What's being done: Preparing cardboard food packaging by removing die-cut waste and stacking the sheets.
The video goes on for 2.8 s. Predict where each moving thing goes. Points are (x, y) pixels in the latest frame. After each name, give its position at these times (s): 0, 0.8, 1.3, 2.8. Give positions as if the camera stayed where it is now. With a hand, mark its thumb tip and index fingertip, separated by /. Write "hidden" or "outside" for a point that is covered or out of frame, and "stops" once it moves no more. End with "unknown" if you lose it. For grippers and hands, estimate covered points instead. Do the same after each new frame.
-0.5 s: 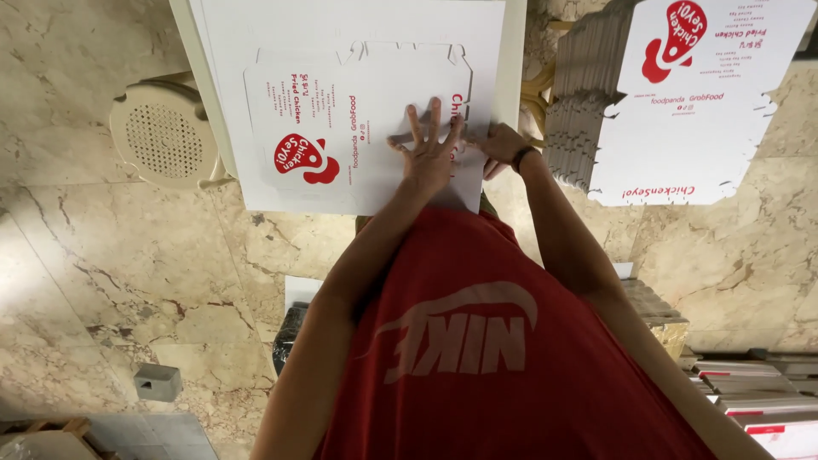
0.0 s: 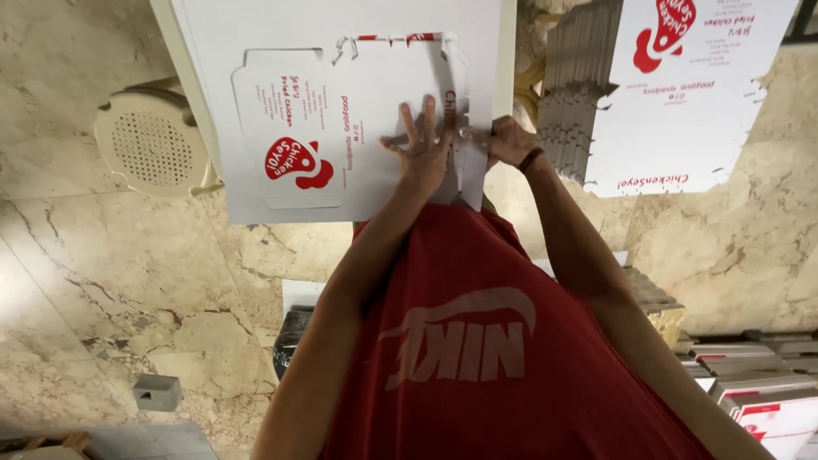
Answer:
left hand: (440, 166)/(451, 122) (441, 177)/(454, 114) (458, 173)/(455, 111) (423, 171)/(453, 129)
right hand: (468, 145)/(481, 159) (467, 184)/(480, 205) (474, 177)/(462, 196) (450, 188)/(441, 203)

